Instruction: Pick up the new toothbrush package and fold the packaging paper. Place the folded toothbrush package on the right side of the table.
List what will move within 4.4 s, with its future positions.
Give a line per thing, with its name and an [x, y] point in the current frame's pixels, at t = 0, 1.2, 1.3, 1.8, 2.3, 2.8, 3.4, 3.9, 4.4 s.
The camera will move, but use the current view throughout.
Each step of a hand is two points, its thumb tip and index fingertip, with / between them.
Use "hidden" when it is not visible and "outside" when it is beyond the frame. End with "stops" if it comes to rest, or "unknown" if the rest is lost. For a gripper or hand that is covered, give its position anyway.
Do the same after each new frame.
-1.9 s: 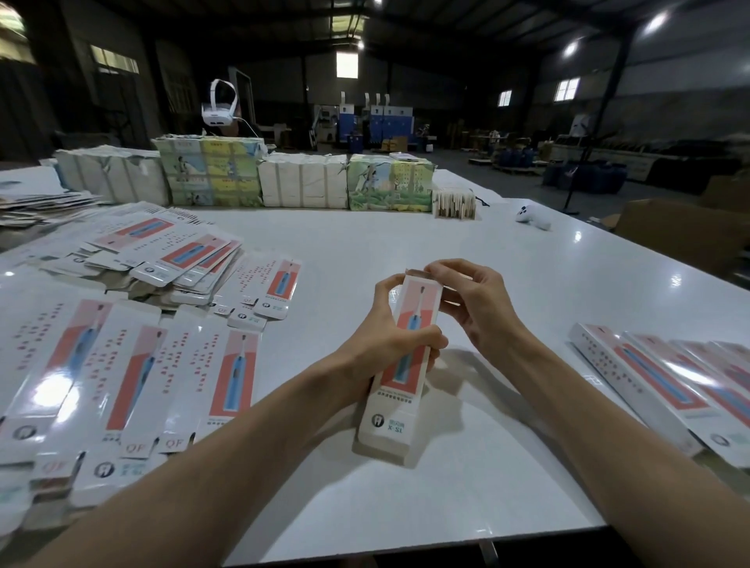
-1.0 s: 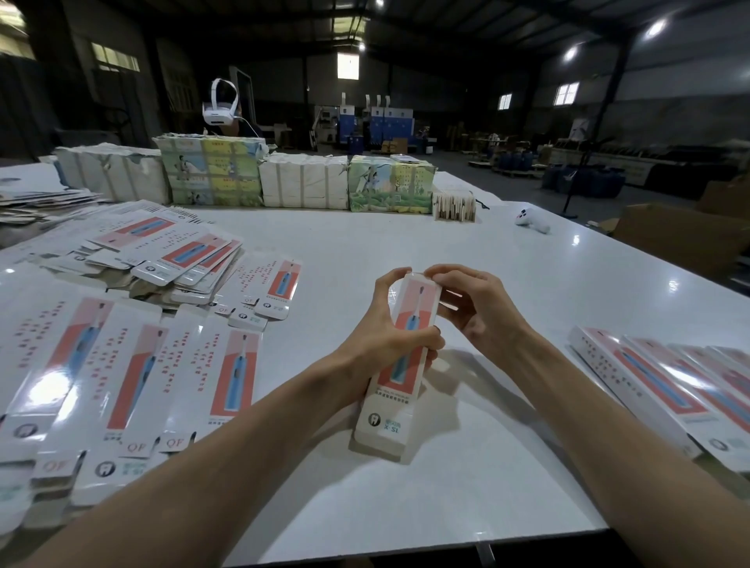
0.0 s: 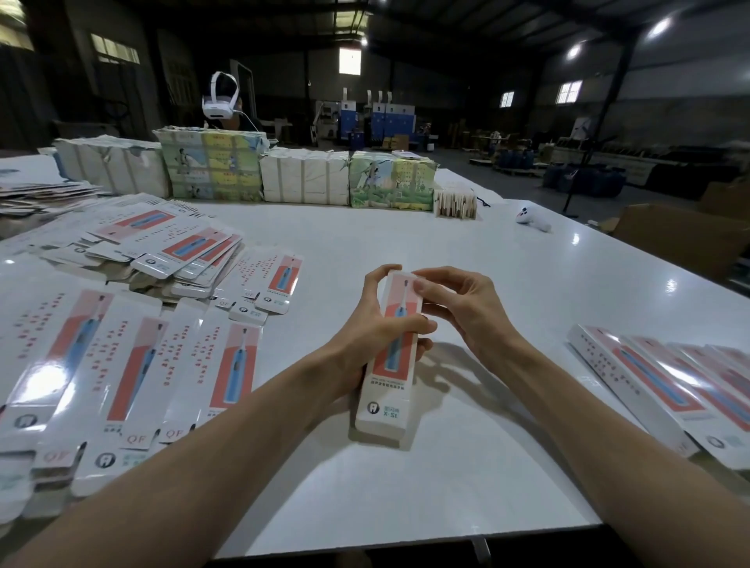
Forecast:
white and pink toothbrush box: [393, 351] [456, 327] [498, 336] [637, 385] stops
white and pink toothbrush box: [277, 281] [277, 281] [277, 281] [277, 281] [277, 281] [277, 278] [277, 275] [340, 256] [404, 333]
left hand: [432, 321]/[399, 269] [418, 281]/[425, 291] [424, 306]/[432, 303] [425, 327]/[444, 326] [404, 308]/[410, 301] [301, 269]/[279, 269] [301, 282]/[255, 281] [351, 257]/[344, 258] [416, 323]/[415, 314]
right hand: [417, 281]/[413, 279] [436, 336]/[447, 306] [477, 349]/[489, 318] [610, 378]/[616, 343] [425, 303]/[430, 305] [412, 309]/[410, 315] [412, 310]/[405, 313] [414, 301]/[405, 307] [421, 283]/[426, 266]

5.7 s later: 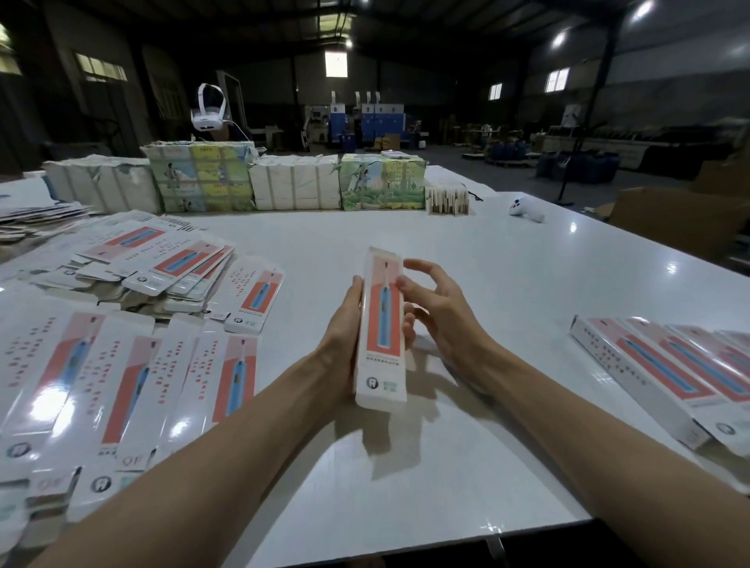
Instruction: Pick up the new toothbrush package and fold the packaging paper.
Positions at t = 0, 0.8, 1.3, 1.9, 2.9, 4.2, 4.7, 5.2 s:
white and pink toothbrush box: [382, 328] [387, 344] [394, 355] [391, 357] [391, 358] [389, 364] stops
left hand: [366, 276]/[397, 298] [427, 313]/[379, 265] [437, 334]/[405, 284] [431, 331]/[394, 278] [434, 335]/[399, 263] [428, 332]/[402, 281] [426, 328]/[394, 274] [425, 327]/[390, 283]
right hand: [395, 275]/[402, 264] [400, 280]/[397, 266] [427, 274]/[416, 270] [419, 277]/[409, 274] [431, 278]/[415, 274] [404, 286]/[403, 286] [405, 285]/[404, 282] [404, 281]/[404, 290]

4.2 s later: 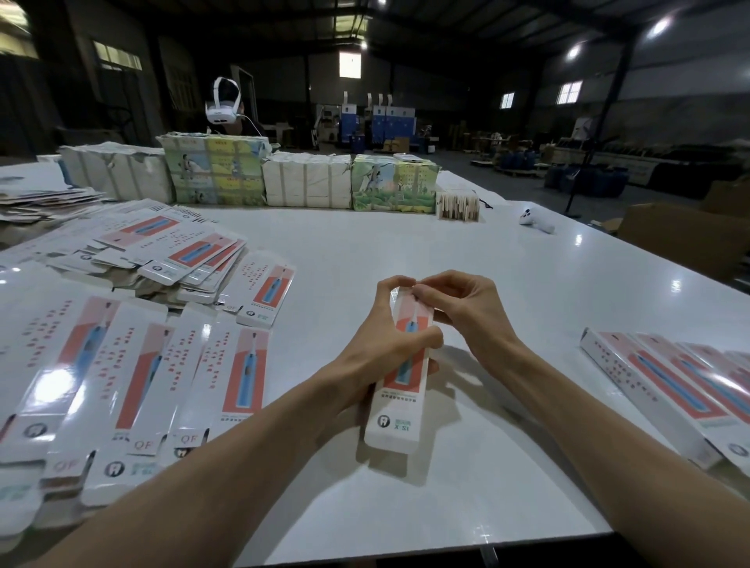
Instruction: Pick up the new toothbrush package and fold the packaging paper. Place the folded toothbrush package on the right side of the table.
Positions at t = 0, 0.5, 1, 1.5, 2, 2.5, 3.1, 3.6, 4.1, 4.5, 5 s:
white and pink toothbrush box: [402, 367] [397, 366] [399, 365] [405, 332] [440, 328] [629, 385] [664, 384] stops
white and pink toothbrush box: [184, 253] [184, 253] [184, 253] [184, 253] [184, 253] [184, 253] [184, 253] [184, 253] [198, 256] [313, 248] [414, 343]
left hand: [440, 336]/[416, 284] [438, 332]/[408, 276] [436, 331]/[403, 285] [390, 279]/[374, 281] [414, 275]/[409, 273] [436, 339]/[456, 340] [420, 336]/[442, 331] [333, 294]/[320, 292] [282, 288]/[249, 266] [318, 241]/[307, 244] [408, 277]/[423, 311]
right hand: [418, 289]/[417, 289] [419, 288]/[417, 285] [418, 284]/[416, 293] [411, 284]/[412, 292] [425, 341]/[433, 299] [601, 391]/[608, 345] [456, 304]/[460, 307] [427, 312]/[430, 318] [428, 313]/[423, 315] [428, 313]/[422, 316] [441, 292]/[432, 298]

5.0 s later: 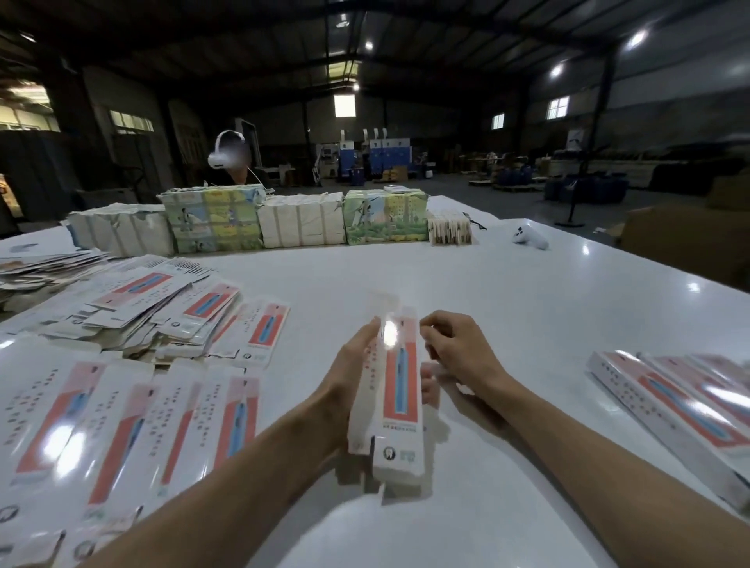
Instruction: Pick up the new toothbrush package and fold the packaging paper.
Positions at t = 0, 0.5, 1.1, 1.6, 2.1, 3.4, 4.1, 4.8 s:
white and pink toothbrush box: [390, 386] [391, 388] [381, 386] [372, 371] [387, 381] [381, 402] stops
left hand: [386, 315]/[406, 347] [368, 322]/[397, 352] [385, 317]/[412, 360] [357, 322]/[386, 340] [390, 322]/[385, 317] [427, 376]/[397, 319] stops
right hand: [426, 325]/[418, 332] [400, 317]/[395, 313] [405, 309]/[392, 313] [387, 319]/[396, 297] [394, 319]/[392, 297] [419, 310]/[414, 314] [421, 312]/[413, 309] [423, 314]/[412, 321]

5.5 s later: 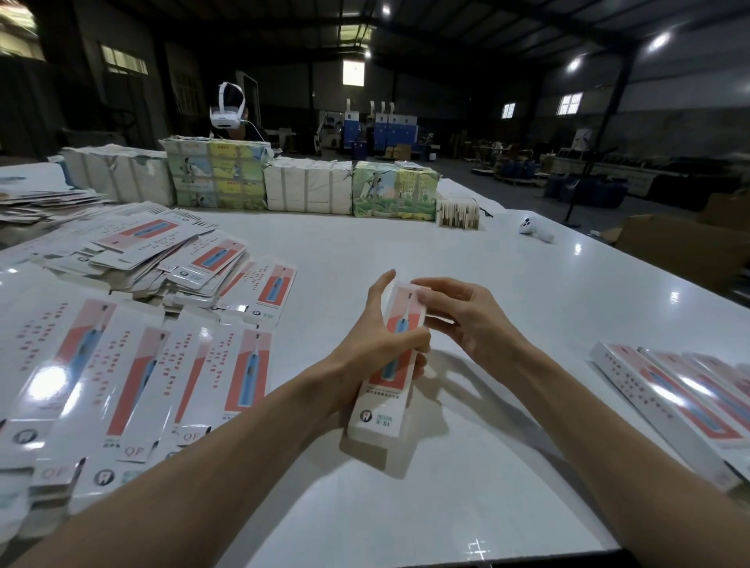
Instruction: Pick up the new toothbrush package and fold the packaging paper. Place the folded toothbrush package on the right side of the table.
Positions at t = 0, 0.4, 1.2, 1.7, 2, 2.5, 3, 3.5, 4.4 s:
white and pink toothbrush box: [391, 358] [392, 361] [396, 338] [573, 379] [649, 406] [646, 395] stops
white and pink toothbrush box: [237, 379] [237, 379] [237, 379] [237, 379] [237, 379] [237, 379] [237, 379] [231, 393] [368, 332]
left hand: [430, 334]/[399, 272] [430, 344]/[404, 284] [376, 277]/[359, 275] [411, 313]/[417, 313] [414, 326]/[425, 319] [408, 328]/[424, 322] [389, 329]/[387, 332] [284, 370]/[215, 343] [394, 283]/[399, 307]
right hand: [421, 292]/[411, 288] [424, 292]/[416, 291] [386, 314]/[389, 316] [557, 377]/[567, 348] [631, 418]/[635, 372] [422, 324]/[429, 327] [418, 327]/[416, 332] [418, 322]/[412, 331] [432, 295]/[421, 296]

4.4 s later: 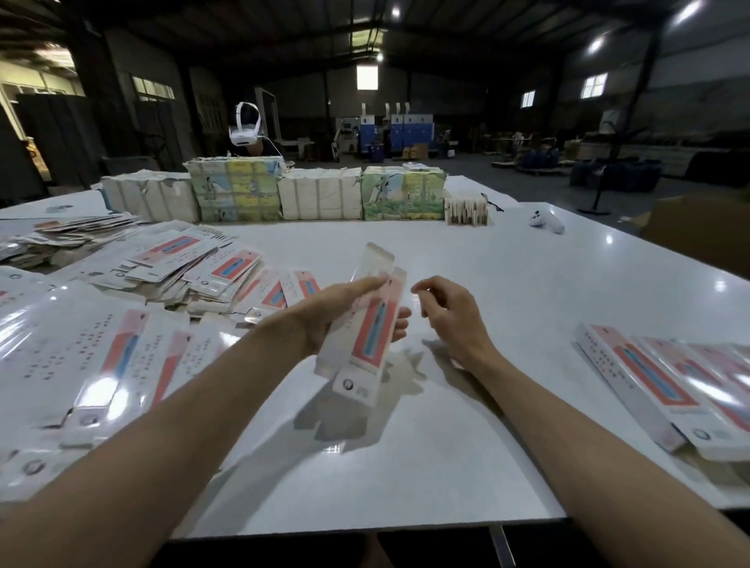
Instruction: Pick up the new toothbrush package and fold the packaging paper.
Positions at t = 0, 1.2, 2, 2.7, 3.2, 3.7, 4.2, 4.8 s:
white and pink toothbrush box: [364, 328] [394, 350] [407, 343] [395, 347] [397, 356] [399, 358] [399, 357] [391, 355]
left hand: [387, 281]/[395, 304] [402, 284]/[421, 319] [379, 277]/[387, 269] [429, 327]/[399, 283] [438, 338]/[416, 291] [438, 340]/[411, 280] [439, 335]/[415, 280] [429, 331]/[400, 285]
right hand: [426, 291]/[417, 293] [413, 283]/[408, 275] [416, 276]/[415, 267] [426, 277]/[417, 274] [432, 281]/[418, 282] [432, 284]/[421, 285] [435, 288]/[419, 286] [416, 288]/[408, 288]

